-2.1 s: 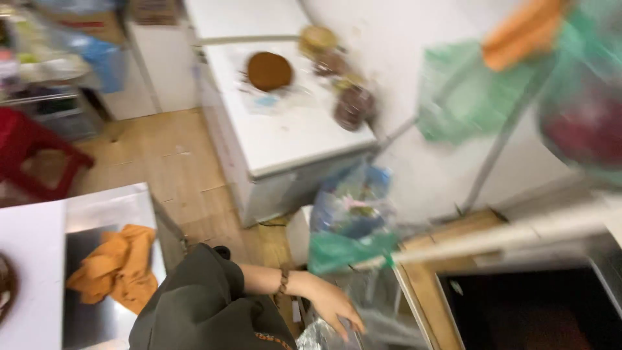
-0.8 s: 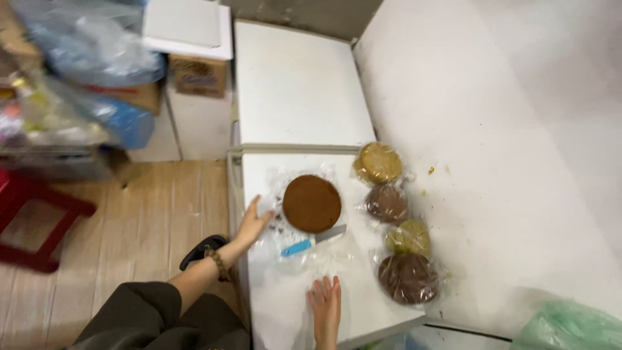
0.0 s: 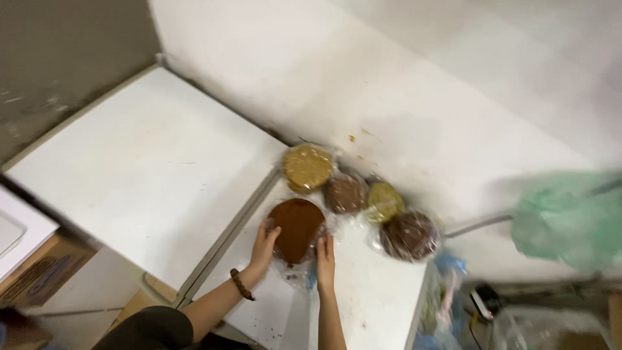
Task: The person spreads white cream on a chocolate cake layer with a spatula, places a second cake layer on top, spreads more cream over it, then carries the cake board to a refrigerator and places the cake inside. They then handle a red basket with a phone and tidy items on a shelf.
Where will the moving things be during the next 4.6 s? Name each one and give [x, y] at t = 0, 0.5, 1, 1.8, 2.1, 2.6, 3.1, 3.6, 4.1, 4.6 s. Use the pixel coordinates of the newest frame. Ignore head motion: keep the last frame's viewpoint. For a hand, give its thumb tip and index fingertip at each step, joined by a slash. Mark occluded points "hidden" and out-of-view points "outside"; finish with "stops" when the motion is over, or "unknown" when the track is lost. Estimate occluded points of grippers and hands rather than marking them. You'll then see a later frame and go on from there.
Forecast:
chocolate cake layer on plastic wrap: [295, 228] [282, 216] [282, 216] hidden hidden hidden hidden hidden hidden hidden
left hand: [279, 228]/[270, 217] [308, 259]/[302, 226] outside outside outside outside outside outside outside outside
right hand: [323, 241]/[330, 232] outside outside outside outside outside outside outside outside outside

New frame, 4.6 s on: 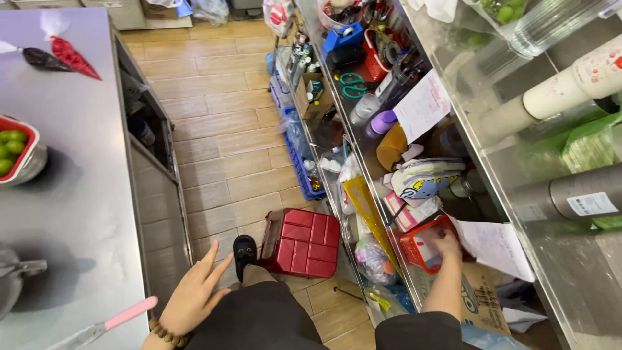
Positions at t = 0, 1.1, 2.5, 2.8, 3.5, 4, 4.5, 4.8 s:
large clear plastic scraper with red dot: hidden [307, 236] [224, 259] [204, 261] [223, 256] [225, 255] [208, 242] [215, 247]
small translucent scraper with red dot: hidden hidden [436, 241] [436, 241] [443, 237] [447, 235] [383, 199] [295, 193]
left hand: [228, 289]/[229, 253] [227, 291]/[228, 267] [206, 278]/[204, 276] [191, 283]/[191, 284] [207, 281]/[206, 279] [210, 279]/[208, 278] [195, 269]/[192, 262] [205, 261]/[199, 239]
right hand: [427, 237]/[443, 229] [319, 247]/[318, 234] [444, 218]/[446, 216] [439, 223]/[439, 220] [443, 229]/[443, 231] [419, 223]/[427, 224] [400, 225]/[410, 213] [314, 222]/[321, 200]

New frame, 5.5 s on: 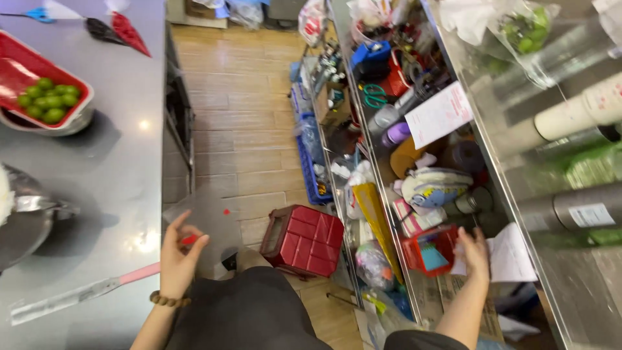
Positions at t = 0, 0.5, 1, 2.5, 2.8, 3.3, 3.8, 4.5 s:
small red plastic basket of tools: [433, 251] [448, 249] [346, 225] [211, 222] [211, 230] [208, 232] [212, 228] [211, 228]
large clear plastic scraper with red dot: [209, 216] [230, 222] [244, 227] hidden hidden hidden hidden hidden
small translucent scraper with red dot: [204, 238] [227, 242] [208, 223] stops
clear sheet with strawberry print: hidden hidden hidden hidden [224, 216] [249, 201] [224, 224] [247, 202]
left hand: [206, 239]/[188, 213] [225, 243]/[213, 219] [235, 240]/[238, 223] [219, 238]/[200, 225] [218, 245]/[202, 232] [211, 242]/[199, 230] [217, 241]/[202, 227] [212, 238]/[200, 225]
right hand: [456, 229]/[469, 225] [410, 260]/[416, 252] [345, 263]/[339, 251] [217, 233]/[231, 219] [228, 225]/[232, 222] [258, 208]/[260, 197] [225, 234]/[226, 200] [260, 206]/[266, 188]

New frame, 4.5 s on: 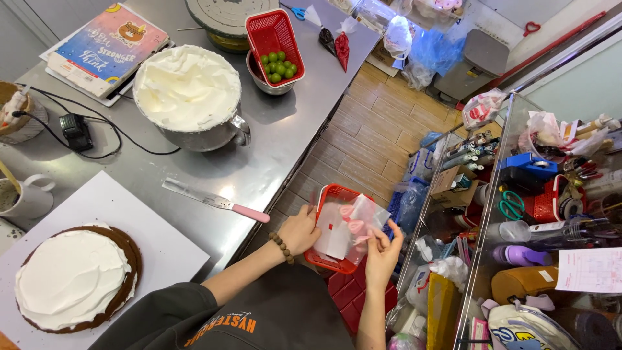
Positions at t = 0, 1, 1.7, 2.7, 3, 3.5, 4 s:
small red plastic basket of tools: [338, 228] [342, 225] [348, 212] [337, 224] [341, 229] [345, 237] [358, 231]
small translucent scraper with red dot: [336, 226] [336, 226] [323, 217] [329, 230] [331, 231] [354, 235] [354, 235]
left hand: [317, 229]/[313, 211] [320, 225]/[318, 207] [329, 231]/[330, 216] [318, 235]/[320, 222] [317, 236]/[318, 224] [322, 225]/[324, 209] [302, 182]/[300, 159]
right hand: [371, 233]/[386, 223] [349, 242]/[359, 222] [338, 239]/[343, 230] [342, 240]/[345, 228] [335, 243]/[338, 230] [361, 240]/[375, 231] [357, 247]/[357, 235]

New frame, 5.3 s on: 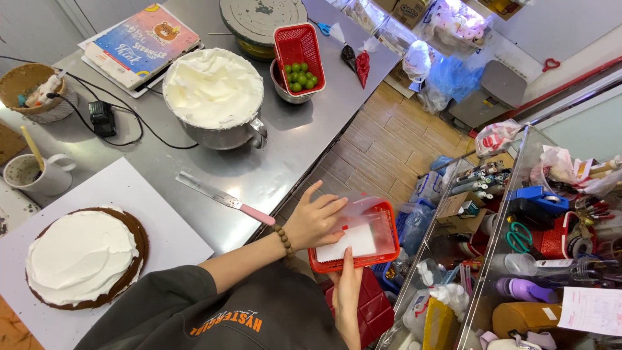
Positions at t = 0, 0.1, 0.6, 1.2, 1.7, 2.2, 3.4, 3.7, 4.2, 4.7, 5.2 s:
small red plastic basket of tools: [355, 236] [352, 236] [347, 229] [306, 185] [279, 178] stops
large clear plastic scraper with red dot: [358, 216] [355, 213] [331, 172] [247, 162] [274, 170] [247, 159] [315, 193] [325, 183] [321, 185] [345, 202] [239, 151]
small translucent scraper with red dot: hidden hidden hidden [277, 171] [283, 171] [276, 184] [268, 178] [258, 176] [268, 184] [277, 178] [289, 156]
clear sheet with strawberry print: hidden hidden [335, 190] [275, 195] [292, 202] [328, 194] hidden hidden [279, 169] stops
left hand: [341, 233]/[337, 216] [339, 233]/[336, 211] [319, 190]/[317, 187] [264, 180]/[246, 184] [275, 186]/[268, 189] [245, 171]/[244, 165] [249, 178]/[261, 173] [235, 179]/[256, 174] [259, 190]/[251, 174] [278, 168]/[278, 152] [237, 155]/[228, 135]
right hand: [351, 252]/[351, 241] [348, 251]/[350, 240] [350, 241]/[344, 234] [310, 190]/[314, 187] [303, 196]/[301, 188] [332, 192]/[328, 184] [358, 181]/[329, 174] [349, 177]/[328, 170] [333, 182]/[333, 181] [361, 202]/[359, 194] [305, 155]/[307, 149]

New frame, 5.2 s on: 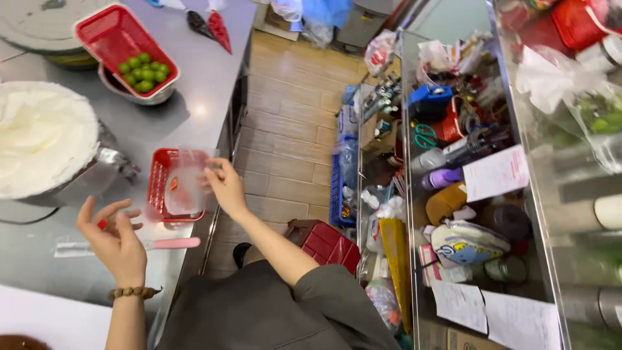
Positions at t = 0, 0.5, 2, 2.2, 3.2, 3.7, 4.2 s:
small red plastic basket of tools: [178, 185] [164, 182] [506, 310] [559, 341] [461, 286] hidden hidden
small translucent scraper with red dot: [191, 181] [296, 256] hidden hidden hidden hidden hidden
left hand: [122, 213]/[97, 199] [164, 194]/[137, 170] [306, 269]/[307, 253] [300, 266]/[301, 251] [297, 231]/[296, 221] [320, 203]/[318, 194] [328, 201]/[326, 192]
right hand: [209, 171]/[208, 163] [304, 252]/[304, 246] [492, 341]/[480, 344] outside [463, 314]/[452, 315] unknown

